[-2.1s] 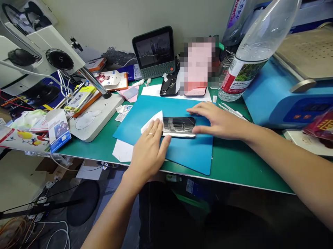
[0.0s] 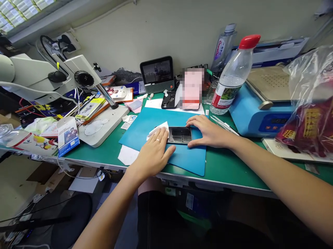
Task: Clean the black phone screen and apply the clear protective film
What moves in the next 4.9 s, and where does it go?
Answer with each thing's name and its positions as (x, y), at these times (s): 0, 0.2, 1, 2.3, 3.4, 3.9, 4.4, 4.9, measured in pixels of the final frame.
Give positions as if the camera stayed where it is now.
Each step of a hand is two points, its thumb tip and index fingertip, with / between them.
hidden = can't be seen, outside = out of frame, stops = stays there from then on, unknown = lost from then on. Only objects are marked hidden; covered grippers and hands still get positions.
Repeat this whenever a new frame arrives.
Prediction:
white cleaning wipe: (159, 131) (155, 135) (157, 130) (185, 131) (168, 133) (167, 133) (167, 132) (181, 127)
left hand: (175, 146)/(169, 131) (169, 152)/(163, 136) (169, 142)/(166, 130) (208, 156)/(192, 131) (173, 140)/(172, 132) (170, 142)/(172, 133) (168, 142)/(171, 132) (185, 138)/(186, 130)
right hand: (187, 149)/(185, 130) (187, 148)/(185, 130) (193, 129)/(185, 133) (204, 118)/(183, 117) (191, 130)/(182, 121) (187, 145)/(181, 126) stops

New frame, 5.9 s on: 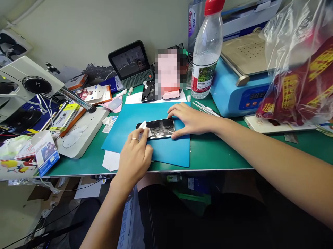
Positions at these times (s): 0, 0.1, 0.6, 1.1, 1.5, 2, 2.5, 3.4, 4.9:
white cleaning wipe: (143, 128) (143, 129) (150, 125) (151, 124) (154, 120) (152, 119) (154, 120) (132, 119) hidden
left hand: (147, 143)/(151, 129) (145, 142)/(147, 129) (153, 138)/(154, 125) (154, 136)/(155, 124) (156, 132)/(157, 120) (153, 130)/(156, 121) (156, 134)/(156, 123) (130, 116)/(133, 119) (138, 140)/(136, 127)
right hand: (170, 139)/(166, 121) (170, 138)/(166, 121) (169, 138)/(166, 121) (170, 138)/(167, 121) (170, 138)/(166, 121) (170, 138)/(165, 121) (168, 133)/(166, 121) (168, 123)/(165, 118) (129, 126)/(138, 126)

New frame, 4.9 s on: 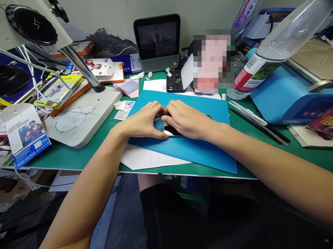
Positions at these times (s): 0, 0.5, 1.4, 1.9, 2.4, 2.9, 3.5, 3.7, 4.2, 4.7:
clear protective film: hidden hidden hidden hidden (185, 126) (191, 122) (194, 112) (192, 109) stops
left hand: (168, 136)/(165, 120) (169, 136)/(168, 120) (172, 137)/(170, 121) (173, 138)/(169, 121) (174, 137)/(171, 119) (176, 123)/(171, 119) (171, 106)/(171, 117) (169, 103)/(171, 113) (154, 114)/(159, 111) (159, 120)/(161, 118)
right hand: (161, 117)/(166, 119) (160, 115)/(167, 120) (163, 115)/(168, 118) (166, 110)/(169, 117) (179, 96)/(169, 108) (219, 110)/(203, 112) (224, 102)/(214, 115) (226, 96)/(214, 111) (214, 102)/(207, 104) (220, 141)/(206, 119)

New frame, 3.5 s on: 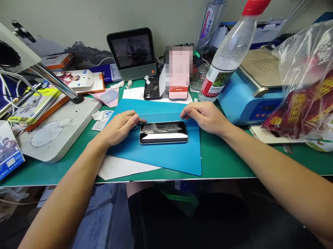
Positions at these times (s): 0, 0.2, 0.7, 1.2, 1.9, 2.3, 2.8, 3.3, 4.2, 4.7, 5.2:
white cleaning wipe: hidden hidden (129, 120) (127, 125) (152, 139) (155, 141) (173, 138) (187, 132) (150, 145) (154, 135) (186, 137)
left hand: (139, 115)/(146, 123) (137, 111)/(146, 120) (129, 121)/(134, 118) (127, 129)/(132, 126) (143, 138)/(151, 130) (160, 156)/(151, 133) (186, 158)/(171, 131) (202, 152)/(187, 129) (154, 159)/(152, 137) (162, 152)/(154, 130) (205, 166)/(183, 132)
right hand: (182, 108)/(182, 119) (183, 103)/(181, 116) (179, 108)/(178, 109) (186, 143)/(178, 123) (183, 149)/(182, 128) (178, 149)/(181, 129) (176, 152)/(172, 131) (182, 144)/(167, 121) (178, 155)/(168, 129) (181, 154)/(170, 130) (182, 153)/(169, 125)

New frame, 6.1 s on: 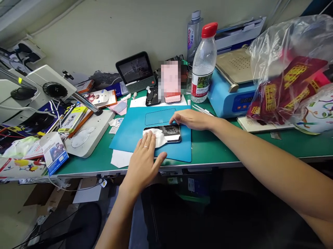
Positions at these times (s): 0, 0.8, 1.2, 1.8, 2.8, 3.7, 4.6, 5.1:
white cleaning wipe: (156, 138) (151, 131) (171, 137) (150, 130) (154, 129) (150, 133) (166, 133) (181, 135)
left hand: (165, 150)/(155, 133) (158, 139)/(147, 128) (184, 152)/(168, 133) (155, 137)/(148, 127) (161, 138)/(151, 127) (155, 143)/(148, 130) (169, 141)/(167, 129) (185, 143)/(180, 129)
right hand: (174, 114)/(170, 126) (175, 113)/(169, 125) (175, 112)/(168, 124) (170, 121)/(168, 125) (174, 111)/(169, 121) stops

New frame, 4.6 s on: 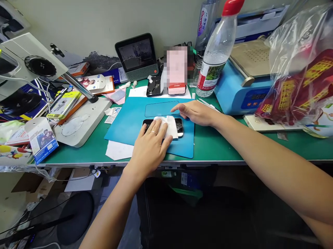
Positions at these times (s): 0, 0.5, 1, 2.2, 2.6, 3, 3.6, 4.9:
white cleaning wipe: (168, 127) (184, 129) (153, 127) (181, 123) (150, 128) (179, 125) (163, 124) (181, 126)
left hand: (172, 135)/(169, 123) (188, 139)/(183, 123) (159, 137)/(151, 123) (206, 140)/(182, 120) (158, 138)/(148, 124) (192, 135)/(176, 118) (175, 132)/(162, 119) (195, 143)/(182, 122)
right hand: (177, 104)/(172, 115) (180, 103)/(172, 114) (180, 104)/(173, 117) (183, 99)/(173, 111) (182, 100)/(173, 113) (186, 97)/(174, 109) (185, 91)/(178, 102) (177, 110)/(174, 106)

